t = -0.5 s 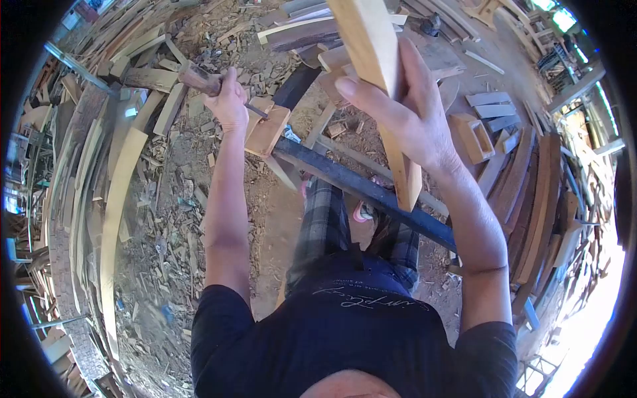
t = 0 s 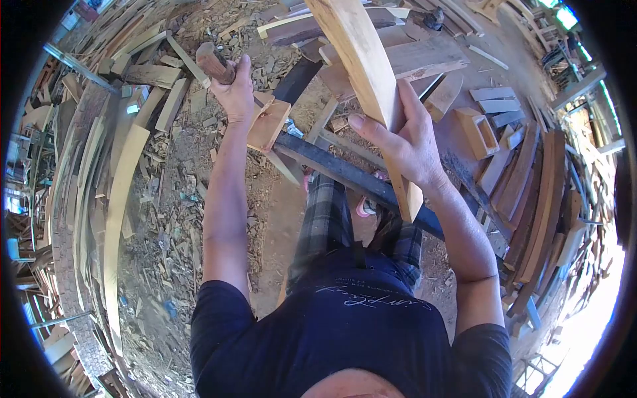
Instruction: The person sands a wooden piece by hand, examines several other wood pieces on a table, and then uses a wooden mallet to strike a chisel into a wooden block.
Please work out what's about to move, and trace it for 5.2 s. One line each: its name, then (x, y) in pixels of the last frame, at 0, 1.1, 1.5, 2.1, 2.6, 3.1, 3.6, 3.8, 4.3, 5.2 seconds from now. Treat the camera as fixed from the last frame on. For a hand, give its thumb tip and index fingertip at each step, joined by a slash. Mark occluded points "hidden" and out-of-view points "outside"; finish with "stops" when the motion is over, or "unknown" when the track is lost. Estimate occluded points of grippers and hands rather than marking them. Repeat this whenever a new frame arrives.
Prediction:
long pale wooden plank: (378, 90) (327, 54) (326, 80) (365, 83) (364, 73) (355, 76) (374, 34) (345, 38) (360, 16) (351, 25)
wooden-handled chisel: (225, 75) (237, 66) (230, 72) (227, 68) (231, 67) (232, 67) (236, 63) (234, 63) (236, 62) (243, 62)
left hand: (246, 56)/(239, 71) (259, 53)/(254, 66) (254, 57)/(247, 70) (246, 53)/(242, 67) (250, 53)/(245, 65) (249, 51)/(246, 63) (255, 49)/(250, 61) (252, 48)/(248, 63) (254, 50)/(247, 61) (262, 50)/(256, 60)
right hand: (354, 120)/(378, 100) (308, 77)/(330, 42) (319, 104)/(338, 71) (346, 116)/(378, 106) (338, 100)/(369, 72) (330, 105)/(357, 70) (301, 40)/(327, 3) (314, 47)/(332, 15) (296, 40)/(324, 1) (315, 53)/(330, 20)

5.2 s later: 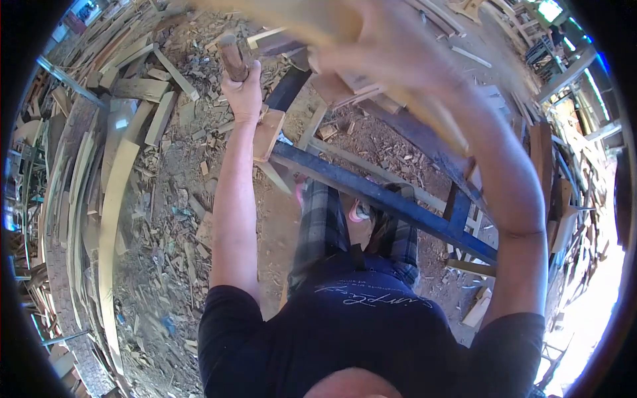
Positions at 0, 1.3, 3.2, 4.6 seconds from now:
long pale wooden plank: (348, 35) (394, 73) (328, 46) (392, 185)
wooden-handled chisel: (238, 73) (221, 82) (205, 84) (240, 109)
left hand: (256, 60)/(251, 70) (243, 64)/(235, 77) (214, 98)/(206, 82) (254, 115)/(235, 107)
right hand: (316, 62)/(328, 30) (361, 89)/(379, 51) (306, 73)/(333, 66) (392, 222)/(399, 197)

